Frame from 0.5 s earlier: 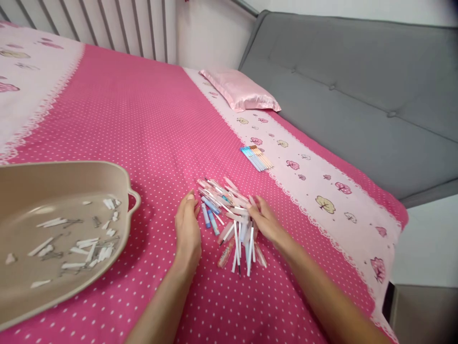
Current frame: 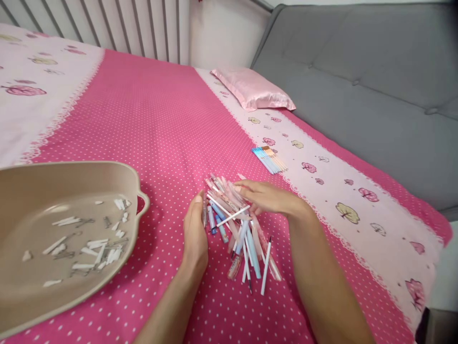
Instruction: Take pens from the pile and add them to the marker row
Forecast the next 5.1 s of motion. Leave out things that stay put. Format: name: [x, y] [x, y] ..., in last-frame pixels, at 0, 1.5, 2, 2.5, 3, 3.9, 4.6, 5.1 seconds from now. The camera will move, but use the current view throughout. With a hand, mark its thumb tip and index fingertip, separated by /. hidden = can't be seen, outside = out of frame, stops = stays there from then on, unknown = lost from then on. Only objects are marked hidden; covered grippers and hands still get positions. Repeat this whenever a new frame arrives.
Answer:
pile of pen parts: [237, 225] [255, 225] [255, 225] [255, 225] [255, 225] [255, 225] [242, 213] [235, 204]
pale lavender pen barrel: hidden [244, 220] [251, 230] [250, 169] [204, 188] [271, 282] [266, 271] [241, 236]
right hand: [235, 189]/[232, 190] [252, 230]/[244, 221] [266, 225]/[265, 220] [266, 183]/[263, 186] [227, 201]/[220, 204] [269, 232]/[268, 227] [252, 226]/[249, 212] [255, 212]/[247, 203]

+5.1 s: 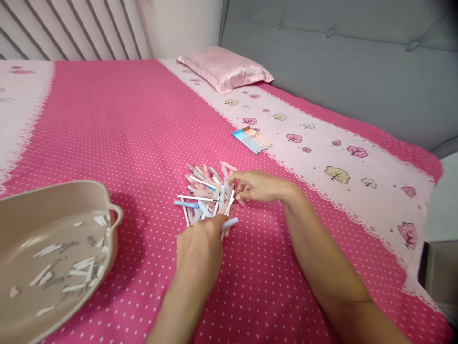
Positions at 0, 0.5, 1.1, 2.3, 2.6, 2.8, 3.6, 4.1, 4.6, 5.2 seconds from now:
pale lavender pen barrel: [228, 225] [195, 208] [173, 208] [227, 222] [208, 209] [206, 206] [177, 195] [175, 196] [184, 195] [216, 208]
white pen refill: hidden hidden hidden hidden hidden hidden [206, 209] [206, 210] [217, 170] [256, 132]
left hand: [220, 226]/[224, 225] [207, 217]/[204, 211] [181, 213]/[174, 215] [225, 223]/[226, 231] [212, 212]/[209, 204] [215, 210]/[206, 194] [180, 195]/[192, 196] [182, 192]/[183, 184] [193, 194]/[192, 189] [225, 207]/[228, 198]
right hand: [238, 199]/[229, 192] [247, 196]/[240, 191] [257, 216]/[249, 208] [266, 188]/[261, 191] [258, 190]/[252, 194] [252, 191]/[247, 195] [214, 204]/[209, 206] [211, 208]/[207, 206] [213, 175]/[214, 174] [252, 139]/[281, 75]

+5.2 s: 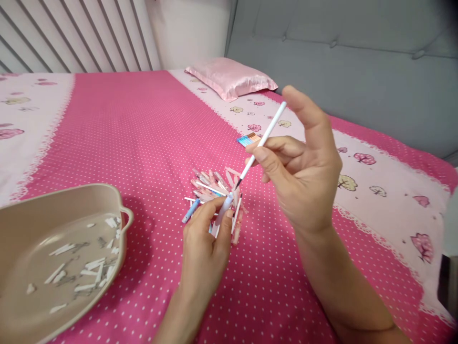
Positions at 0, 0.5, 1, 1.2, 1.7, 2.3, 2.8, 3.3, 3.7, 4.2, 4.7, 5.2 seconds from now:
pale lavender pen barrel: [223, 213] [221, 211] [221, 206] [218, 203] [191, 196] [146, 194] [151, 195] [153, 193] [166, 195] [227, 209] stops
white pen refill: [263, 141] [236, 162] [228, 165] [219, 181] [187, 179] [134, 176] [139, 176] [142, 175] [157, 176] [231, 192] hidden hidden
blue pen upper barrel: [191, 211] [191, 211] [191, 211] [191, 211] [191, 211] [191, 211] [195, 207] [193, 198] [223, 181] [257, 152] [240, 165] [232, 175]
left hand: [232, 212]/[234, 203] [231, 211]/[232, 205] [230, 210]/[231, 201] [226, 208]/[227, 198] [201, 202]/[200, 191] [159, 196]/[156, 187] [162, 198]/[160, 188] [166, 197]/[164, 186] [176, 197]/[176, 188] [235, 213]/[236, 210] stops
right hand: [259, 148]/[287, 91] [236, 168]/[241, 120] [228, 177]/[224, 139] [224, 182]/[210, 168] [246, 169]/[230, 146] [212, 203]/[199, 200] [184, 235]/[179, 221] [182, 222]/[184, 219] [221, 180]/[214, 164] [255, 156]/[258, 117] [241, 167]/[235, 133] [230, 176]/[225, 148]

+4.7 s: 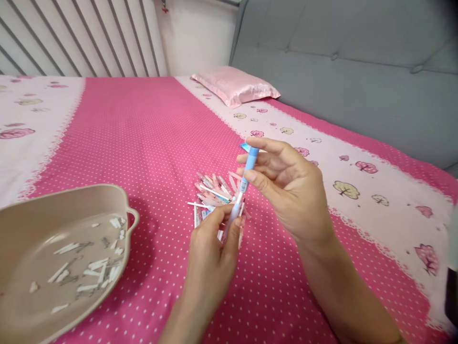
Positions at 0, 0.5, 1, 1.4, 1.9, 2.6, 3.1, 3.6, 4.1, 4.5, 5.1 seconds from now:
blue pen upper barrel: [248, 169] [239, 179] [238, 179] [237, 181] [234, 184] stops
left hand: [242, 219]/[245, 215] [240, 218]/[242, 216] [239, 219]/[242, 218] [239, 218]/[240, 210] [238, 217]/[239, 207] [235, 216]/[238, 207] [238, 217]/[245, 213] [238, 217]/[246, 212] [242, 218]/[246, 214] [241, 217]/[247, 216] [242, 219]/[246, 222]
right hand: [248, 172]/[244, 139] [238, 180]/[234, 153] [238, 180]/[233, 152] [236, 183]/[231, 153] [231, 186]/[231, 154] [226, 197]/[225, 186] [230, 195]/[217, 173] [230, 197]/[219, 180] [225, 200]/[226, 179] [226, 193]/[220, 172] [229, 195]/[221, 172]

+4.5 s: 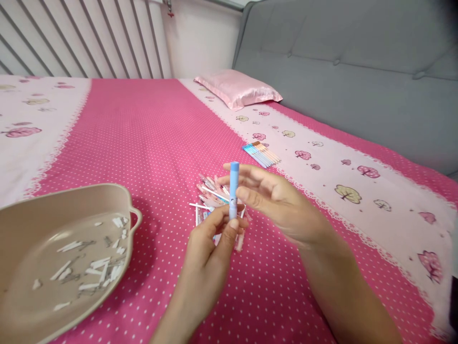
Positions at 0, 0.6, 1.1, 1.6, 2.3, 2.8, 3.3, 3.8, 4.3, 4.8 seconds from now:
pale lavender pen barrel: [233, 219] [235, 220] [235, 220] [233, 220] [232, 220] [234, 221] [236, 234] [237, 235] [230, 228] [236, 239]
blue pen upper barrel: [234, 186] [236, 188] [236, 188] [233, 187] [231, 187] [234, 189] [231, 189] [233, 189] [225, 193] [234, 191]
left hand: [243, 218]/[249, 218] [244, 220]/[248, 224] [245, 220]/[249, 223] [241, 218]/[249, 219] [241, 218]/[250, 217] [242, 218]/[250, 214] [241, 221]/[255, 224] [245, 222]/[251, 215] [244, 223]/[238, 221] [240, 218]/[253, 221]
right hand: [229, 194]/[223, 173] [232, 197]/[225, 174] [228, 201]/[227, 174] [231, 204]/[219, 178] [229, 205]/[216, 178] [227, 206]/[220, 180] [231, 204]/[213, 187] [228, 208]/[214, 187] [220, 214]/[206, 194] [229, 211]/[213, 194]

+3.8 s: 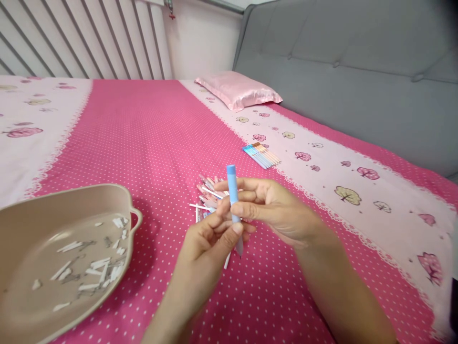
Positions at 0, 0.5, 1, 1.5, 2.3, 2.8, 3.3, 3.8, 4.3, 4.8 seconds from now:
pale lavender pen barrel: [238, 236] [230, 229] [237, 239] [236, 241] [201, 217] [196, 216] [188, 212] [187, 213] [195, 215] [198, 216]
blue pen upper barrel: [233, 190] [226, 194] [235, 192] [230, 195] [164, 186] [154, 189] [153, 182] [158, 181] [174, 182] [203, 193]
small teal pen end cap: hidden hidden hidden hidden hidden hidden hidden [226, 205] [227, 204] [233, 190]
left hand: [245, 222]/[251, 216] [245, 224]/[238, 222] [241, 219]/[253, 222] [245, 226]/[246, 224] [209, 203]/[194, 211] [203, 202]/[185, 206] [194, 202]/[180, 203] [197, 203]/[183, 203] [204, 204]/[190, 205] [209, 209]/[200, 208]
right hand: [229, 209]/[215, 187] [221, 215]/[207, 195] [229, 212]/[214, 195] [225, 216]/[209, 198] [223, 213]/[214, 195] [217, 231]/[212, 219] [244, 198]/[232, 196] [234, 216]/[224, 220] [229, 207]/[226, 204] [232, 196]/[232, 191]

